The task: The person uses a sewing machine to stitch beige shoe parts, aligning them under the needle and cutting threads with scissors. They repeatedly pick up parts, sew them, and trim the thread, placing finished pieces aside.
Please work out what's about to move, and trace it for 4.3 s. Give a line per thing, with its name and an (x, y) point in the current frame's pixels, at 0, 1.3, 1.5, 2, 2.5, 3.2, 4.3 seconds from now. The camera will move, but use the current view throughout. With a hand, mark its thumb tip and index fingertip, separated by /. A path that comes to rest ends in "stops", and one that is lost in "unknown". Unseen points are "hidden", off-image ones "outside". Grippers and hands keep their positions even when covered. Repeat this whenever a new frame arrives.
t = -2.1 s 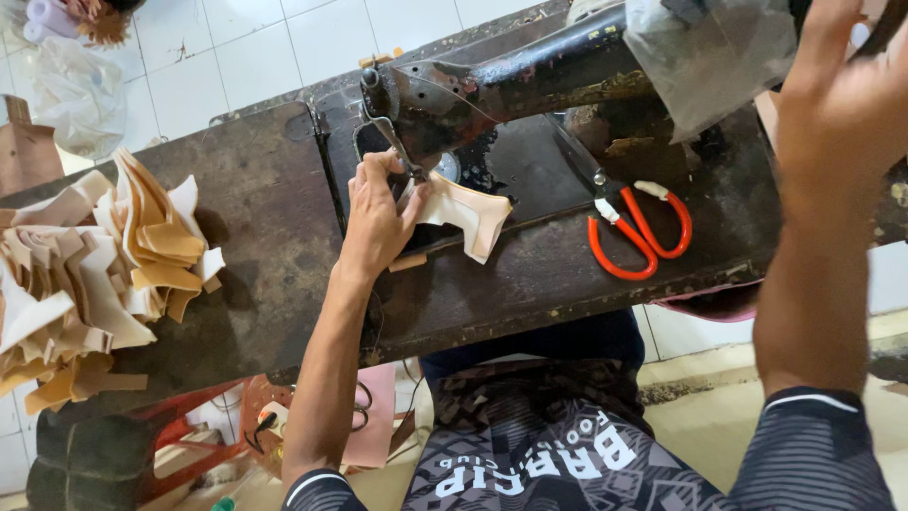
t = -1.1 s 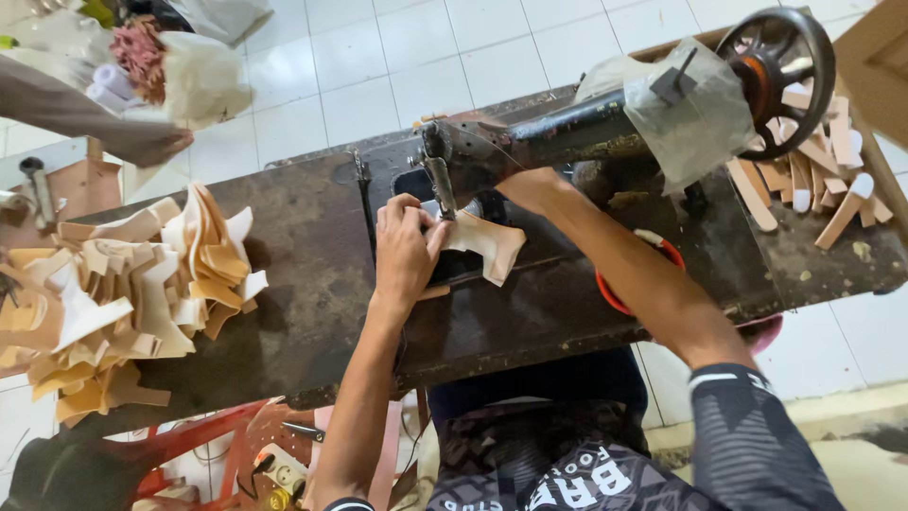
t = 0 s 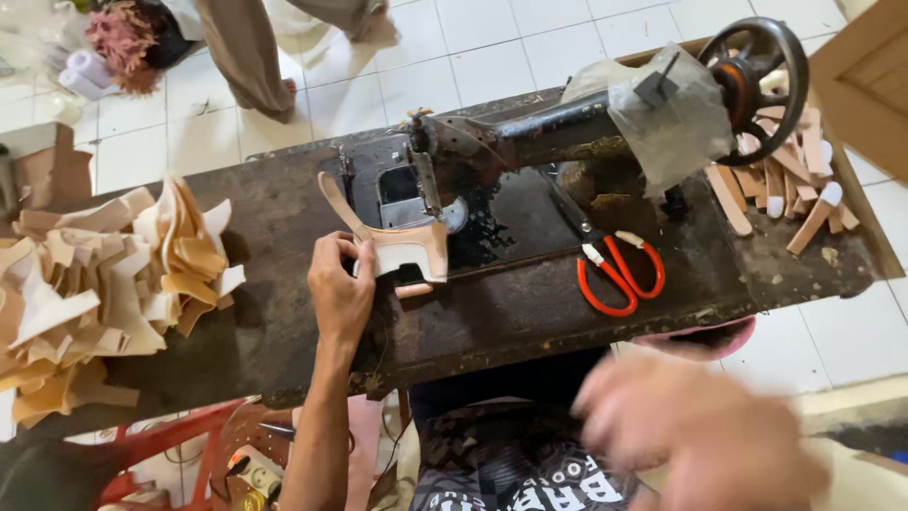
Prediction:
beige shoe part with strap: (397, 244) (390, 238) (387, 236) (386, 227) (388, 234) stops
small white fabric tab: hidden (496, 238) (481, 235) (457, 223) (460, 223) (465, 222) (443, 234)
left hand: (368, 243)/(354, 257) (436, 252)/(428, 232) (440, 247)/(431, 226) (443, 249)/(431, 231) (442, 239)/(436, 225) (448, 249)/(438, 230) (451, 255)/(441, 250)
right hand: (730, 444)/(693, 434) (502, 239)/(503, 231) (488, 236)/(488, 226) (466, 220)/(467, 217) (455, 238)/(448, 224) (470, 216)/(470, 207) (456, 224)/(474, 228)

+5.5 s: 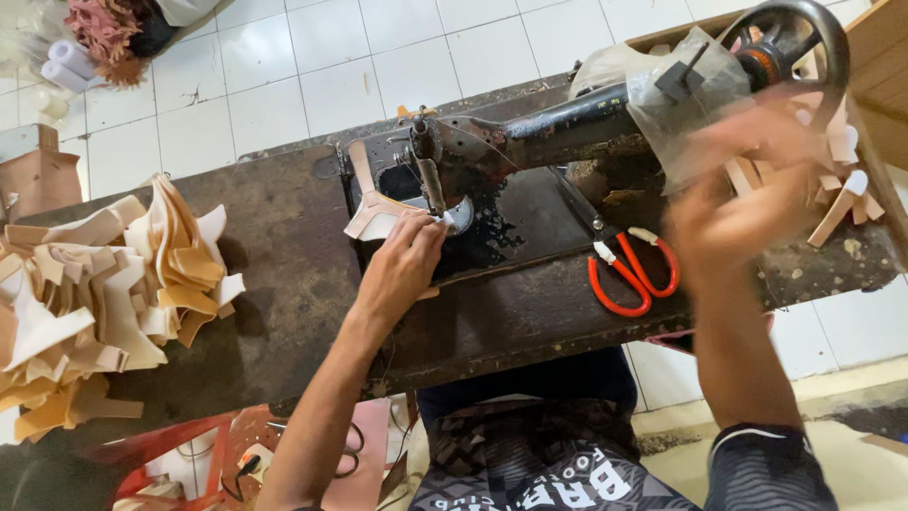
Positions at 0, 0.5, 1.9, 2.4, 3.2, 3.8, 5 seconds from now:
beige shoe part with strap: (389, 216) (396, 175) (442, 254) (456, 260) (417, 199) (394, 197) (419, 239)
left hand: (439, 245)/(443, 223) (421, 235)/(424, 227) (433, 253)/(434, 236) (431, 242)/(417, 222) (428, 235)/(413, 220) (434, 255)/(423, 227) (448, 249)/(425, 224)
right hand: (697, 139)/(708, 134) (452, 154)/(434, 115) (471, 194)/(459, 191) (468, 195)/(454, 189) (462, 196)/(451, 188) (464, 195)/(448, 187) (466, 195)/(455, 195)

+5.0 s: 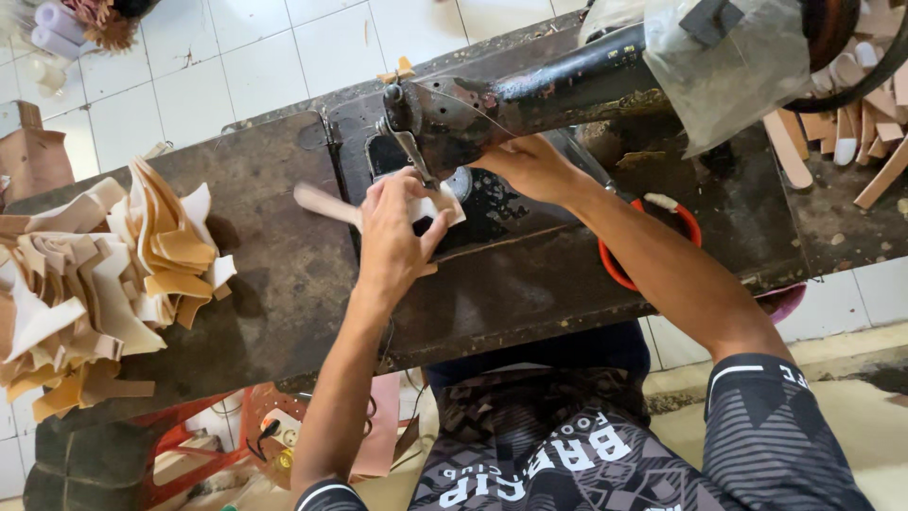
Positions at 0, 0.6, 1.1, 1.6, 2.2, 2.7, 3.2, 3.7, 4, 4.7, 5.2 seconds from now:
beige shoe part with strap: (411, 210) (390, 176) (375, 151) (372, 148) (374, 162) (367, 128) (357, 84) stops
black sewing machine handwheel: (848, 26) (882, 11) outside outside stops
left hand: (448, 217)/(421, 191) (425, 197)/(408, 171) (361, 135)/(308, 100) (333, 110)/(312, 83) (344, 133)/(315, 114) (536, 237)/(532, 213) (622, 239)/(639, 196) (649, 228)/(661, 165) (658, 214)/(679, 153) (668, 187)/(673, 125) (758, 233)/(721, 225)
right hand: (466, 157)/(454, 157) (805, 18)/(803, 12) outside (577, 240)/(586, 218) (521, 251)/(536, 242) (671, 248)/(667, 232) (815, 199)/(807, 176) (866, 224)/(851, 170) (880, 220)/(867, 165) (883, 219)/(850, 168) outside/(879, 193)

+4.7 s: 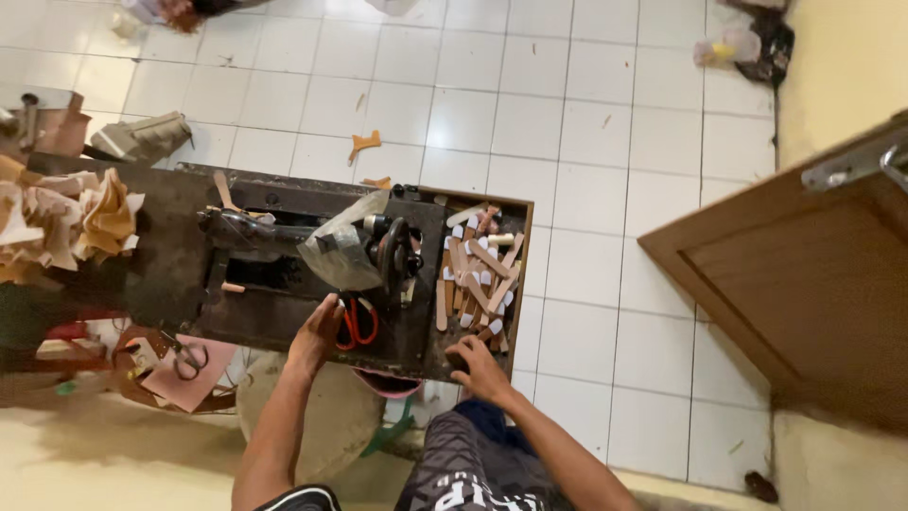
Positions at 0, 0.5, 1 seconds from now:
left hand: (344, 307)/(360, 279) (367, 346)/(353, 335) outside
right hand: (436, 364)/(433, 334) (447, 367)/(436, 351) (472, 377)/(443, 370)

